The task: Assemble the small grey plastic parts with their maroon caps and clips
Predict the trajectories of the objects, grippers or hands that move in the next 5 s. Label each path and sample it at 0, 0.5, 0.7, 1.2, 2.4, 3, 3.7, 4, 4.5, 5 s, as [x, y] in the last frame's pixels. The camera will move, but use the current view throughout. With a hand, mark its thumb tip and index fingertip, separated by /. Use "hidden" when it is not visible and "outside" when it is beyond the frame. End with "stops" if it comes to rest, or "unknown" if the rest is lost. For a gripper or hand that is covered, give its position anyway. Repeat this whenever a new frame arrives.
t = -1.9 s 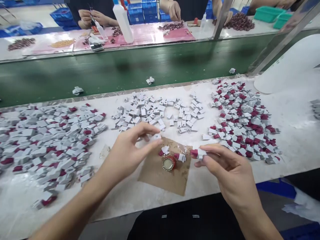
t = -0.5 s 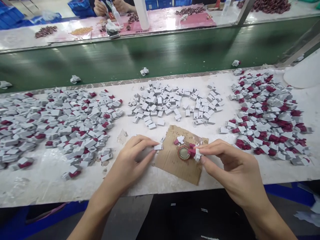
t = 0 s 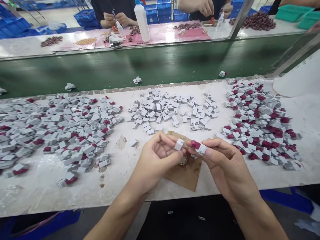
grey and maroon plastic part: [199, 147] [198, 144] [195, 144] [196, 144] hidden [95, 78] stops
small grey plastic clip: [179, 145] [190, 142] [190, 142] [193, 141] hidden hidden hidden hidden hidden hidden
grey and maroon plastic part: [222, 74] [222, 74] [222, 74] [222, 74] [205, 85] [228, 157] [204, 161] [186, 158] [189, 158] [208, 137]
small grey plastic clip: hidden hidden hidden hidden hidden hidden [154, 152] [152, 153] [151, 151] [194, 137]
left hand: [186, 153]/[170, 149] [198, 146]/[182, 147] [199, 147]/[188, 143] [202, 145]/[195, 140] [178, 74]/[176, 70] [193, 98]/[191, 97] [153, 151]/[154, 155] [150, 155]/[152, 151] [152, 152]/[153, 151] [201, 139]/[198, 135]
right hand: [202, 147]/[202, 145] [204, 143]/[204, 142] [202, 144]/[204, 143] [204, 142]/[204, 143] [202, 84]/[203, 85] [229, 166]/[223, 164] [208, 169]/[201, 168] [195, 166]/[185, 164] [195, 165]/[186, 164] [210, 138]/[207, 135]

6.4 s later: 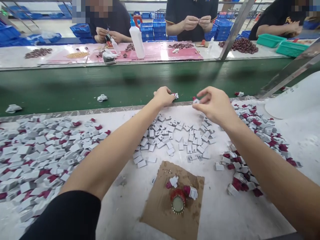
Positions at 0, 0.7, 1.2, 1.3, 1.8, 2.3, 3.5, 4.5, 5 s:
grey and maroon plastic part: [175, 96] [159, 104] stops
grey and maroon plastic part: [195, 101] [228, 216] outside outside outside [222, 229] [207, 223] [172, 97] [165, 102]
small grey plastic clip: hidden hidden [142, 186] [140, 196] [134, 203] [195, 193] [197, 181] hidden hidden
grey and maroon plastic part: [239, 94] [239, 94] [239, 94] [239, 94] [239, 94] [239, 94] [239, 94] [193, 105] [218, 202]
left hand: [175, 101]/[174, 94] [181, 129]/[176, 128] [147, 188]/[146, 180] [142, 199]/[146, 194] [135, 206]/[140, 202] [203, 199]/[198, 185] [206, 191]/[208, 184] [175, 100]/[173, 97] [171, 123]/[168, 127]
right hand: [194, 107]/[197, 100] [232, 224]/[224, 215] [212, 225]/[209, 230] [205, 225]/[201, 234] [196, 224]/[191, 231] [220, 199]/[217, 191] [208, 191]/[210, 191] [191, 110]/[190, 105] [227, 213]/[219, 203]

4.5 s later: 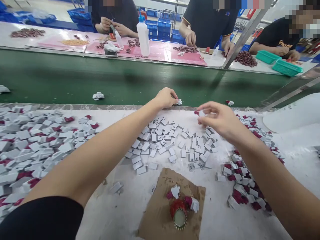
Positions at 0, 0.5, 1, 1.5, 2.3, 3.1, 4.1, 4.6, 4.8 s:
grey and maroon plastic part: [178, 102] [81, 113] stops
grey and maroon plastic part: [200, 113] [222, 217] [234, 238] outside outside outside hidden [185, 188] [154, 116]
small grey plastic clip: hidden hidden [163, 168] [136, 203] [137, 222] [149, 219] [208, 205] hidden hidden
grey and maroon plastic part: hidden [229, 112] [229, 112] [229, 112] [229, 112] [229, 112] [229, 112] [229, 112] [164, 103]
left hand: [179, 104]/[177, 102] [174, 128]/[170, 132] [160, 172]/[159, 165] [133, 213]/[136, 205] [138, 228]/[142, 217] [148, 227]/[150, 225] [215, 206]/[218, 203] [176, 158]/[176, 156] [153, 115]/[152, 114]
right hand: [196, 118]/[195, 112] [229, 228]/[221, 217] outside outside/[203, 239] [204, 239]/outside [217, 231]/[215, 226] [220, 214]/[226, 215] [181, 154]/[175, 146] [163, 104]/[163, 99]

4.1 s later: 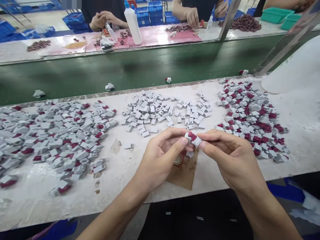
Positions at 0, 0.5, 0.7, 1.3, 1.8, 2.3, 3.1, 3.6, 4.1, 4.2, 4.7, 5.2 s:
grey and maroon plastic part: [194, 139] [163, 112] [144, 84] [167, 76] [72, 85] stops
grey and maroon plastic part: [169, 80] [169, 80] [155, 79] [191, 114] [210, 153] [181, 153] [180, 152] hidden [180, 124] hidden [171, 72] [139, 81]
small grey plastic clip: hidden hidden hidden hidden [176, 97] [161, 115] [162, 149] [186, 138] [183, 136] [179, 129] hidden hidden
grey and maroon plastic part: [244, 72] [244, 72] [244, 72] [244, 72] [244, 72] [244, 72] [244, 72] [244, 72] [244, 72] [244, 72] [185, 72] [213, 159]
left hand: [192, 135]/[195, 136] [163, 113]/[164, 113] [146, 88]/[144, 87] [172, 84]/[169, 82] [175, 100]/[176, 99] [163, 107]/[163, 119] [167, 148]/[166, 146] [193, 139]/[192, 135] [192, 143]/[192, 138] [186, 131]/[187, 126] [174, 81]/[171, 76] [168, 101]/[170, 98]
right hand: [197, 142]/[197, 137] [170, 113]/[166, 109] [155, 81]/[156, 76] [204, 128]/[199, 128] [214, 166]/[211, 166] [191, 163]/[186, 164] [194, 158]/[192, 157] [200, 140]/[200, 138] [193, 141]/[192, 139] [186, 132]/[185, 128] [185, 76]/[183, 74] [219, 174]/[208, 167]

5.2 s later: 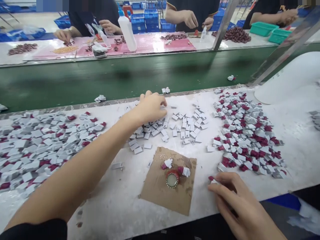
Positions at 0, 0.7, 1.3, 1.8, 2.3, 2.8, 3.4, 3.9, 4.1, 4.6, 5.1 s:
grey and maroon plastic part: [213, 180] [202, 191] [191, 181] [197, 177] [172, 94] [162, 86] [145, 101] stops
small grey plastic clip: hidden [167, 144] [179, 156] [192, 156] hidden hidden hidden hidden hidden hidden hidden
grey and maroon plastic part: [231, 78] [231, 78] [231, 78] [231, 78] [231, 78] [191, 81] [213, 190] [208, 195] [182, 197] [182, 190] hidden
small grey plastic clip: hidden hidden hidden hidden hidden hidden [180, 108] [162, 156] [160, 161] [169, 160] [179, 161]
left hand: [163, 112]/[166, 108] [176, 150]/[171, 143] [189, 164]/[186, 153] [202, 162]/[201, 156] [173, 97]/[172, 96] [163, 92]/[163, 88] [183, 110]/[182, 110] [168, 158]/[166, 152] [168, 164]/[165, 158] [177, 164]/[175, 157] [188, 166]/[188, 160]
right hand: [219, 195]/[208, 187] [207, 193]/[202, 197] [201, 171]/[201, 167] [204, 162]/[204, 157] [202, 89]/[197, 78] [193, 87]/[189, 81] [212, 191]/[209, 189] [213, 197]/[205, 193] [193, 193]/[187, 191] [195, 174]/[193, 169] [190, 165]/[190, 160]

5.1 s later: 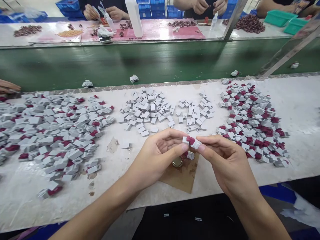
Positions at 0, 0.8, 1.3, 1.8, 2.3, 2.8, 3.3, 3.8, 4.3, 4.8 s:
grey and maroon plastic part: [194, 143] [179, 72] [171, 70] stops
grey and maroon plastic part: [234, 73] [222, 74] [215, 107] [229, 143] [216, 157] [194, 162] [203, 150] [206, 140] [216, 142] [200, 116]
small grey plastic clip: hidden hidden hidden hidden [176, 124] [156, 134] [180, 140] [193, 138] [203, 141] hidden
left hand: [195, 144]/[194, 141] [179, 74]/[178, 77] [175, 105]/[182, 107] [186, 101]/[187, 98] [179, 125]/[180, 120] [160, 133]/[158, 130] [188, 143]/[184, 137] [203, 142]/[201, 137] [212, 145]/[211, 142] [197, 116]/[195, 114]
right hand: [197, 144]/[196, 140] [220, 74]/[215, 71] [213, 107]/[213, 103] [222, 148]/[220, 141] [215, 156]/[214, 151] [196, 163]/[194, 163] [205, 151]/[204, 148] [206, 142]/[205, 140] [213, 146]/[214, 143] [222, 124]/[216, 118]

